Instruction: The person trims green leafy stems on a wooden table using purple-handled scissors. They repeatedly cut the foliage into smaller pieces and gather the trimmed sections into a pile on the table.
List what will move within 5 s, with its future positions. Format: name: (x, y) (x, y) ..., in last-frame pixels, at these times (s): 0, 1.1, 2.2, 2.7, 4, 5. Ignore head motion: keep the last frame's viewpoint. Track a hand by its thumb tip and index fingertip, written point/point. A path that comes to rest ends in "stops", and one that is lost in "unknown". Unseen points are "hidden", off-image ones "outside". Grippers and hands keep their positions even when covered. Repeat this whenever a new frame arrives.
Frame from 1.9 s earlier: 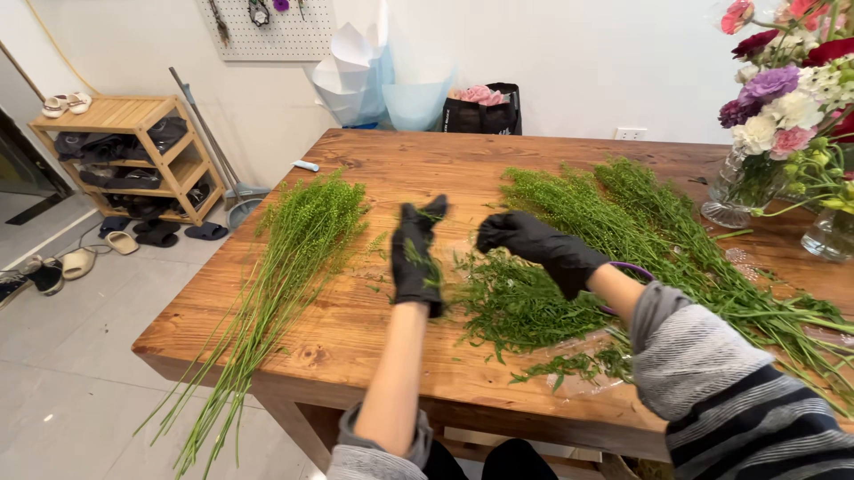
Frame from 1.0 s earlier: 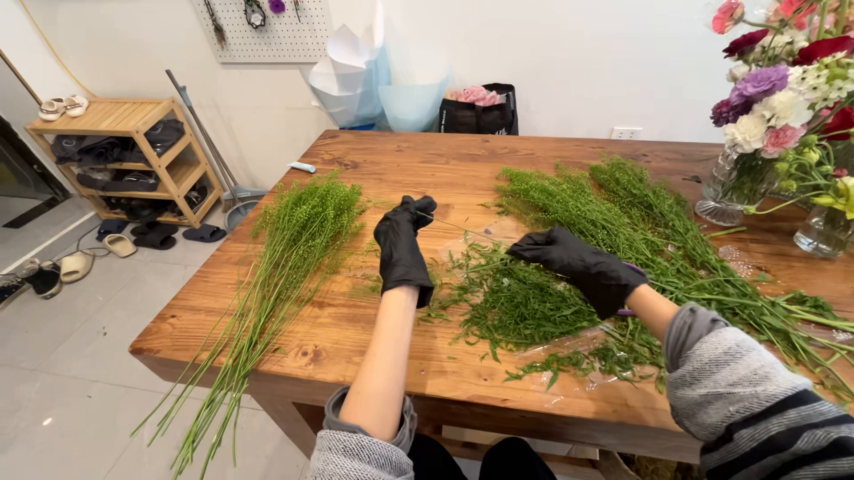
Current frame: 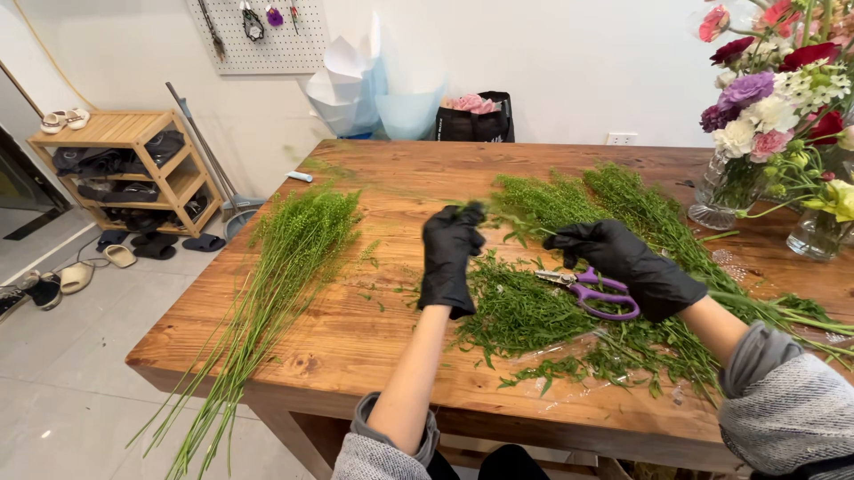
long green leafy stem: (454, 209) (464, 237) (441, 235) (476, 227) (401, 242) (388, 190)
left hand: (461, 198)/(483, 196) (518, 240)/(501, 232) (440, 216)/(449, 230) (498, 240)/(490, 226) (391, 216)/(418, 216) (499, 234)/(509, 236)
right hand: (555, 246)/(549, 236) (578, 277)/(576, 264) (570, 275)/(571, 271) (556, 262)/(552, 248) (580, 282)/(572, 272) (581, 219)/(560, 208)

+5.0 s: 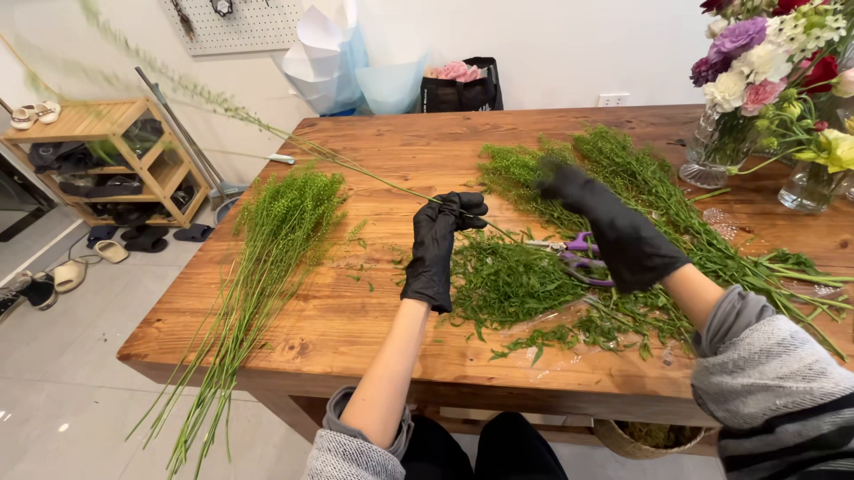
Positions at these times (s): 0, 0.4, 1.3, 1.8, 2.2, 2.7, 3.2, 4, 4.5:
purple-handled scissors: (578, 255) (578, 255) (578, 255) (578, 255) (578, 255) (571, 252) (579, 228) (562, 250) (568, 257)
long green leafy stem: (360, 171) (375, 188) (311, 205) (379, 196) (393, 177) (388, 203) (357, 207) (366, 227) (367, 236)
left hand: (478, 210)/(489, 212) (458, 195)/(481, 190) (354, 181)/(376, 175) (445, 194)/(471, 205) (455, 198)/(484, 213) (410, 194)/(440, 192) (407, 206)/(435, 207) (437, 217)/(454, 206) (410, 214)/(439, 204)
right hand: (560, 190)/(540, 179) (534, 258)/(524, 246) (591, 255)/(584, 240) (510, 246)/(503, 229) (524, 267)/(533, 266) (577, 285)/(565, 250) (587, 260)/(568, 210) (558, 256)/(554, 242) (560, 264)/(551, 245)

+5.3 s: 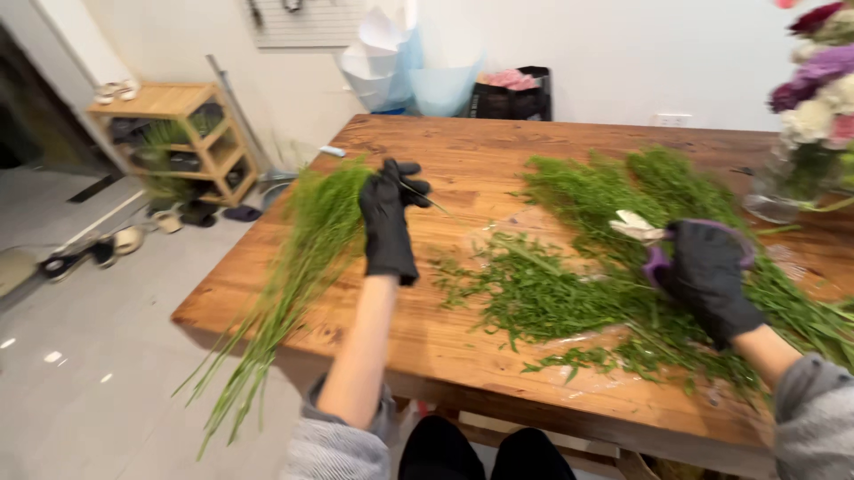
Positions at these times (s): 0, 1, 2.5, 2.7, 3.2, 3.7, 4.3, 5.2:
purple-handled scissors: (663, 243) (640, 236) (661, 307) (661, 304) (660, 356) outside outside outside
long green leafy stem: (320, 167) (341, 229) hidden hidden hidden hidden hidden hidden
long green leafy stem: hidden hidden hidden hidden hidden hidden (787, 247) (776, 229)
clear plastic wrap: (587, 347) (587, 347) (586, 274) (583, 263) (589, 325) stops
pile of green leaf trimmings: (540, 293) (540, 293) (519, 273) (515, 267) (530, 273) stops
left hand: (388, 162)/(418, 166) (365, 266)/(356, 262) (632, 338)/(642, 301) (632, 328)/(638, 298) (514, 333)/(520, 328) (489, 299)/(486, 301) (497, 296)/(487, 298) (491, 297)/(480, 302)
right hand: (646, 254)/(665, 233) (640, 257)/(634, 204) (638, 324)/(650, 283) (639, 320)/(647, 278) (659, 374)/(639, 323) (838, 325)/outside (852, 300)/outside (847, 290)/(838, 288)

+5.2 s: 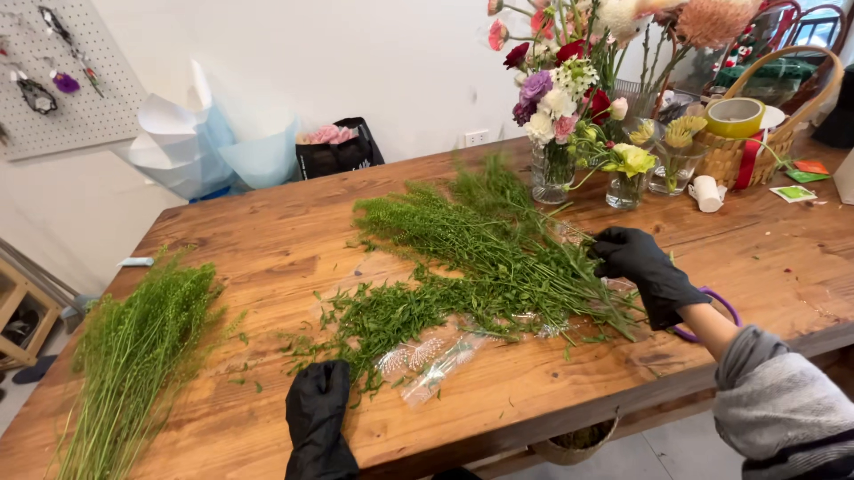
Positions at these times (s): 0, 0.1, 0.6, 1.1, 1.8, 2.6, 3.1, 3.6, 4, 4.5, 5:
long green leafy stem: (540, 220) (492, 234) (491, 245) (380, 164) (326, 200) (263, 290) (114, 334) (342, 274) (311, 292) (318, 306) (315, 309)
left hand: (346, 367)/(339, 375) (345, 362)/(337, 353) (513, 289)/(491, 288) (425, 250)/(429, 252) (444, 325)/(432, 288) (262, 275)/(285, 262) (118, 325)/(138, 302) (386, 278)/(394, 273) (333, 284)/(327, 264) (286, 283)/(314, 256) (275, 275)/(298, 248)
right hand: (595, 252)/(591, 251) (600, 261)/(592, 253) (551, 298)/(549, 248) (552, 292)/(562, 280) (335, 212)/(336, 231) (350, 301)/(372, 314) (487, 263)/(467, 245) (322, 283)/(322, 269) (347, 278)/(342, 277) (378, 300)/(382, 288) (368, 311)/(364, 296)

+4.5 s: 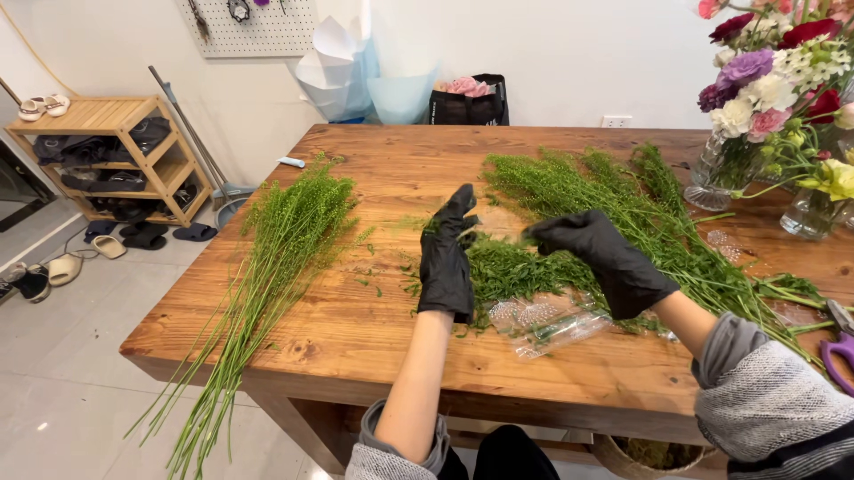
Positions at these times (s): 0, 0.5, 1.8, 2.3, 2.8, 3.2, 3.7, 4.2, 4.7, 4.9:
long green leafy stem: (467, 233) (465, 235) (455, 235) (440, 237) (512, 187) (504, 205) (498, 229) (493, 240) (490, 240) (511, 242)
left hand: (458, 201)/(481, 185) (441, 194)/(460, 176) (472, 197)/(500, 187) (441, 189)/(473, 197) (478, 236)/(469, 212) (498, 218)/(504, 220) (520, 224)/(506, 232) (518, 235)/(508, 230) (508, 248)/(500, 259) (526, 250)/(524, 241)
right hand: (529, 243)/(532, 234) (520, 250)/(518, 236) (474, 214)/(478, 225) (496, 256)/(485, 253) (549, 211)/(548, 212) (557, 237)/(557, 239) (547, 281)/(547, 262) (554, 290)/(553, 272) (569, 286)/(563, 273) (565, 288)/(559, 274)

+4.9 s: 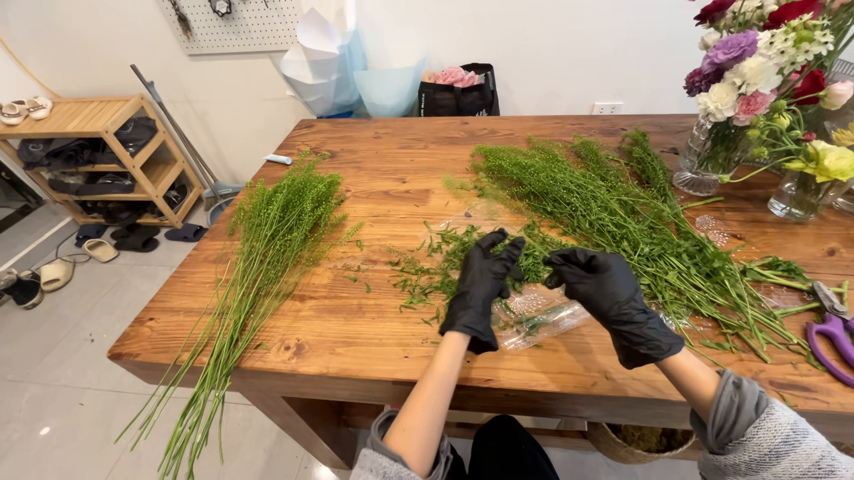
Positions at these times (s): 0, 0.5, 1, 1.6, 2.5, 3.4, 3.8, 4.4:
long green leafy stem: (500, 232) (551, 170) (401, 160) (273, 244) hidden hidden hidden hidden
long green leafy stem: hidden hidden (681, 199) (704, 203) (597, 146) (449, 181) (416, 197) (403, 208)
left hand: (515, 239)/(513, 230) (510, 251)/(513, 246) (378, 230)/(406, 229) (266, 276)/(243, 258) (553, 217)/(555, 204) (492, 178)/(503, 175) (453, 198)/(461, 191) (452, 203)/(449, 205)
right hand: (555, 276)/(549, 263) (578, 228)/(573, 228) (607, 223)/(610, 211) (727, 238)/(737, 257) (680, 219)/(685, 209) (589, 194)/(608, 171) (627, 217)/(621, 196) (484, 251)/(480, 240)

